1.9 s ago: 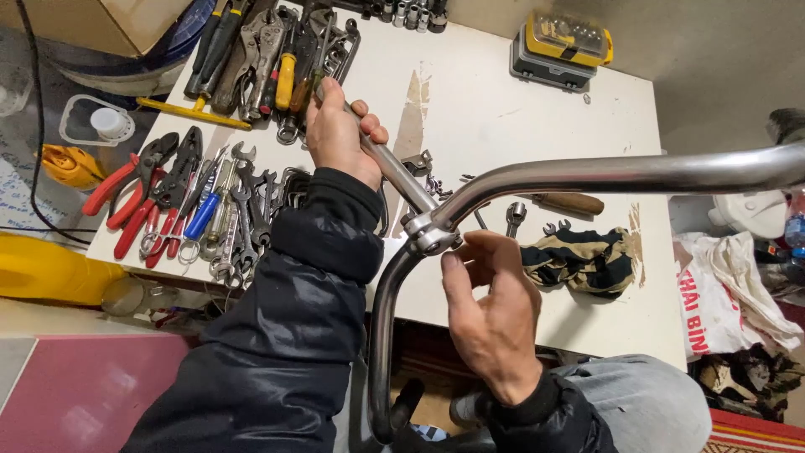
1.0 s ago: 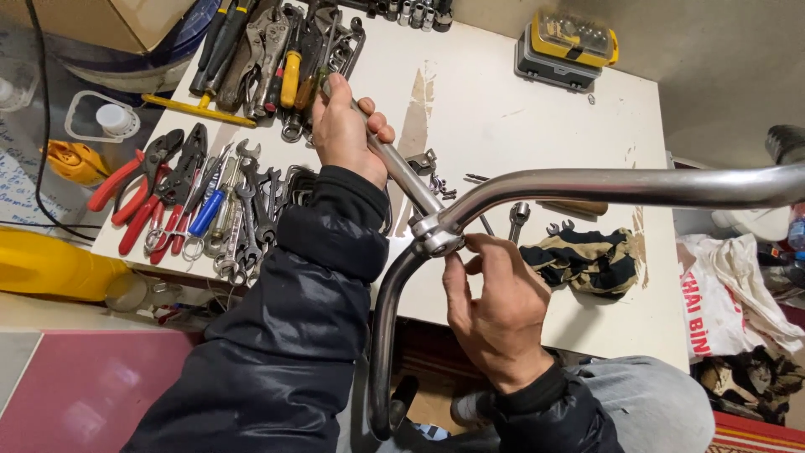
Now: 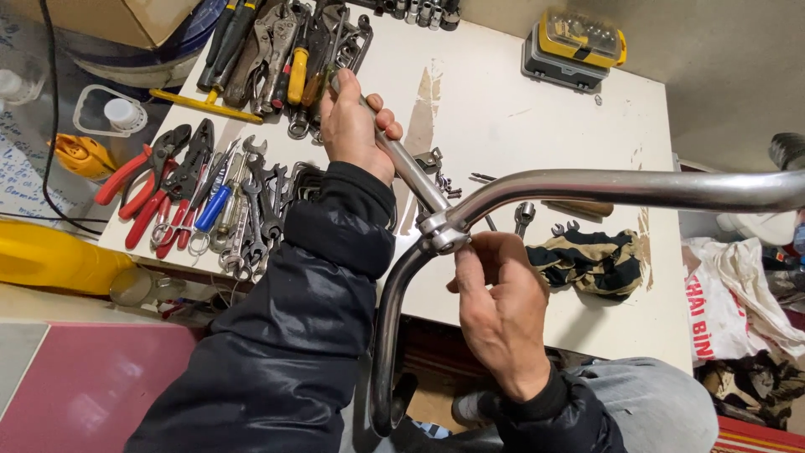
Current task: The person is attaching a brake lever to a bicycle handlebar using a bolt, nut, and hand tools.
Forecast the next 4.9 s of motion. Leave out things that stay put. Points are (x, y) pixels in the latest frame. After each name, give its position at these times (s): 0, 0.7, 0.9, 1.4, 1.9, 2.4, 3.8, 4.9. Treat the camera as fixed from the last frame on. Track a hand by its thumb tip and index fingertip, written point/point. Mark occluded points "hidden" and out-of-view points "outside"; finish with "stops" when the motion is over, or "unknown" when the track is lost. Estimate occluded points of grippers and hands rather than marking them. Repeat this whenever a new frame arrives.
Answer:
chrome bicycle handlebar with stem: (447, 229) (445, 228) (444, 227) (443, 217) (447, 208) (423, 192) (405, 201) (424, 213)
double-ended socket wrench: (523, 219) (523, 219) (523, 219) (523, 219) (523, 219) (523, 219) (560, 282) (487, 253)
left hand: (342, 72)/(355, 76) (339, 73)/(347, 76) (340, 71)/(350, 75) (343, 87)/(360, 98) (373, 122)/(381, 129) (367, 118)/(379, 134) (356, 115)/(375, 124) (364, 105)/(375, 120)
right hand: (463, 247)/(463, 249) (469, 242)/(466, 251) (472, 246)/(459, 258) (410, 274)/(402, 232) (417, 272)/(411, 270) (402, 263)/(386, 245) (557, 231)/(559, 194) (486, 255)/(468, 233)

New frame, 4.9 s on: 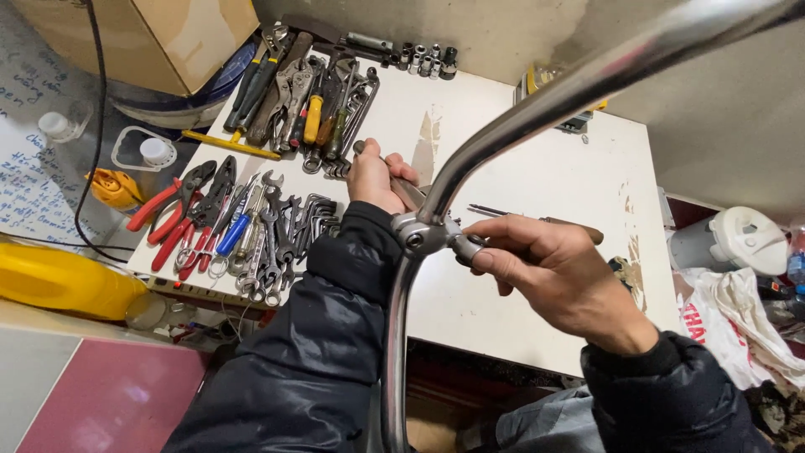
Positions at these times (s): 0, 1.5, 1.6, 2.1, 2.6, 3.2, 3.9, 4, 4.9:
chrome bicycle handlebar with stem: (424, 233) (428, 235) (429, 235) (432, 240) (438, 241) (430, 236) (429, 241) (431, 242) (441, 239)
double-ended socket wrench: (473, 252) (490, 253) (488, 257) (493, 264) (492, 261) (452, 292) (494, 278) (490, 274) (496, 267)
left hand: (371, 139)/(381, 152) (372, 137)/(379, 143) (372, 137)/(379, 143) (372, 135)/(377, 138) (375, 134)/(380, 133) (377, 134)/(382, 141) (378, 133)/(382, 139) (377, 132)/(382, 137) (382, 132)/(391, 146)
right hand: (476, 259)/(460, 242) (492, 268)/(480, 229) (505, 257)/(477, 231) (502, 255)/(485, 246) (473, 265)/(472, 245) (475, 262)/(461, 242) (472, 279)/(475, 258) (471, 275)/(473, 252) (476, 268)/(472, 251)

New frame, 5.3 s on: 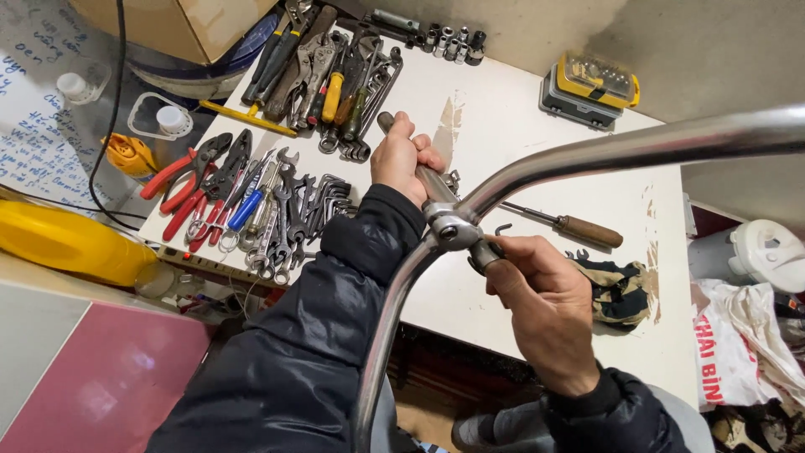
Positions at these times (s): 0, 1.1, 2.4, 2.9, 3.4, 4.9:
chrome bicycle handlebar with stem: (452, 226) (469, 226) (479, 213) (484, 213) (496, 226) (504, 219)
double-ended socket wrench: (491, 262) (508, 270) (523, 277) (573, 252) (616, 239) (531, 282)
left hand: (405, 113)/(410, 128) (455, 151)/(470, 194) (492, 180)/(510, 185) (495, 173)/(501, 199) (506, 194)/(505, 220) (513, 161)/(499, 219)
right hand: (494, 261)/(487, 244) (513, 259)/(499, 233) (543, 233)/(530, 259) (540, 248)/(543, 231) (540, 248)/(543, 228) (555, 239)/(530, 237)

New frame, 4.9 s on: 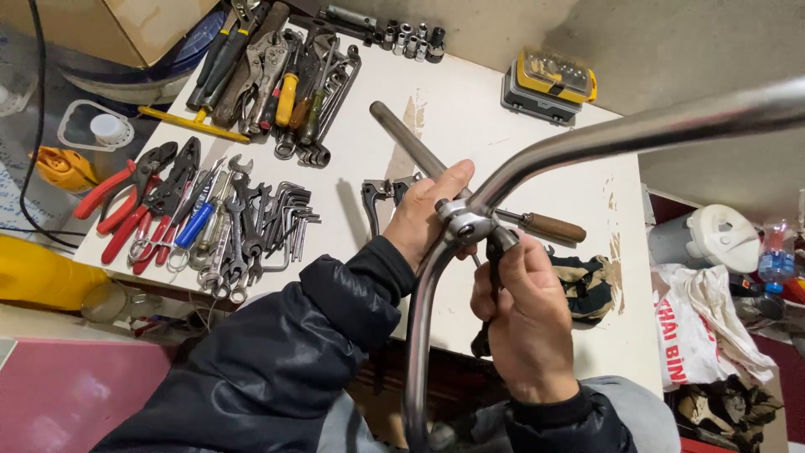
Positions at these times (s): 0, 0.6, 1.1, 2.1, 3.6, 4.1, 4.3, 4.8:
chrome bicycle handlebar with stem: (464, 223) (474, 234) (456, 222) (474, 247) (474, 226) (486, 243) (487, 241) (482, 236)
double-ended socket wrench: (493, 287) (504, 291) (539, 267) (539, 272) (529, 267) (549, 273) (534, 279) (521, 283)
left hand: (470, 162)/(459, 223) (442, 155)/(469, 230) (452, 154)/(472, 220) (482, 193)/(488, 243) (481, 174)/(495, 230) (498, 190)/(498, 251) (498, 190)/(498, 240) (493, 184)/(495, 237)
right hand: (514, 242)/(491, 240) (526, 253)/(509, 231) (540, 260)/(535, 245) (513, 275)/(508, 252) (529, 270)/(533, 255) (531, 272)/(524, 252) (531, 271)/(529, 238) (534, 258)/(526, 250)

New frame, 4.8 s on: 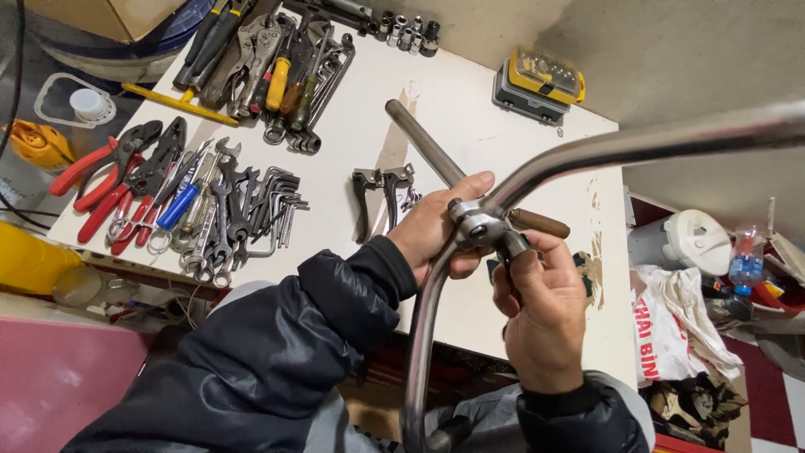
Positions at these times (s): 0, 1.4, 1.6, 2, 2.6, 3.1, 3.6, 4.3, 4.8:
chrome bicycle handlebar with stem: (477, 224) (489, 243) (490, 240) (493, 243) (488, 242) (487, 234) (484, 229) (483, 221) (484, 230)
double-ended socket wrench: (512, 273) (547, 273) (538, 270) (530, 276) (502, 277) (510, 301) (474, 298) stops
black and tan cloth: (582, 279) (582, 279) (582, 279) (582, 279) (582, 279) (582, 279) (561, 267) (597, 241) (565, 224)
left hand: (489, 173)/(489, 225) (501, 197)/(513, 230) (504, 194)/(501, 236) (511, 199)/(502, 237) (503, 192)/(495, 234) (502, 182)/(501, 234) (489, 171)/(496, 230) (484, 161)/(492, 218) (490, 184)/(498, 240)
right hand: (526, 247)/(518, 241) (524, 277)/(527, 253) (527, 274)/(527, 259) (519, 273)/(518, 263) (498, 281)/(494, 271) (446, 290)/(439, 285) (511, 276)/(518, 265) (610, 261)/(621, 235) (517, 223)/(524, 221)

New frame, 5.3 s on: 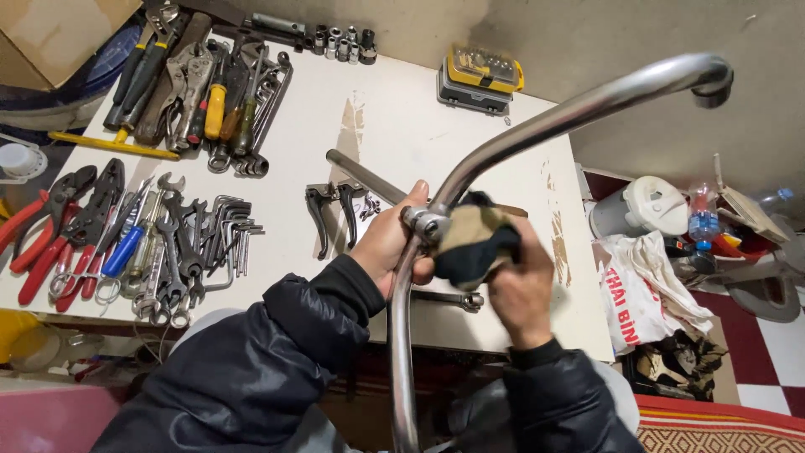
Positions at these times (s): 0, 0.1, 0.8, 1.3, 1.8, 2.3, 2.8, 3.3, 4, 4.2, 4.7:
chrome bicycle handlebar with stem: (426, 224) (430, 224) (449, 240) (467, 186) (452, 172) (446, 163) (444, 162) (441, 170) stops
black and tan cloth: (474, 242) (483, 240) (475, 261) stops
left hand: (427, 183)/(439, 220) (427, 179)/(436, 222) (447, 194)/(457, 243) (406, 206)/(428, 213) (353, 213)/(334, 236) (358, 189)/(340, 214) (351, 177)/(350, 207) (344, 178)/(343, 199) (345, 176)/(344, 196) (345, 173)/(342, 195) (351, 173)/(348, 191)
right hand: (484, 241)/(483, 221) (512, 236)/(500, 220) (630, 200)/(679, 170) (647, 182)/(677, 210) (586, 199)/(605, 226) (563, 201)/(575, 213) (551, 210)/(572, 221) (546, 215)/(592, 190) (541, 214)/(556, 200) (500, 248)/(491, 236) (384, 258)/(389, 254)

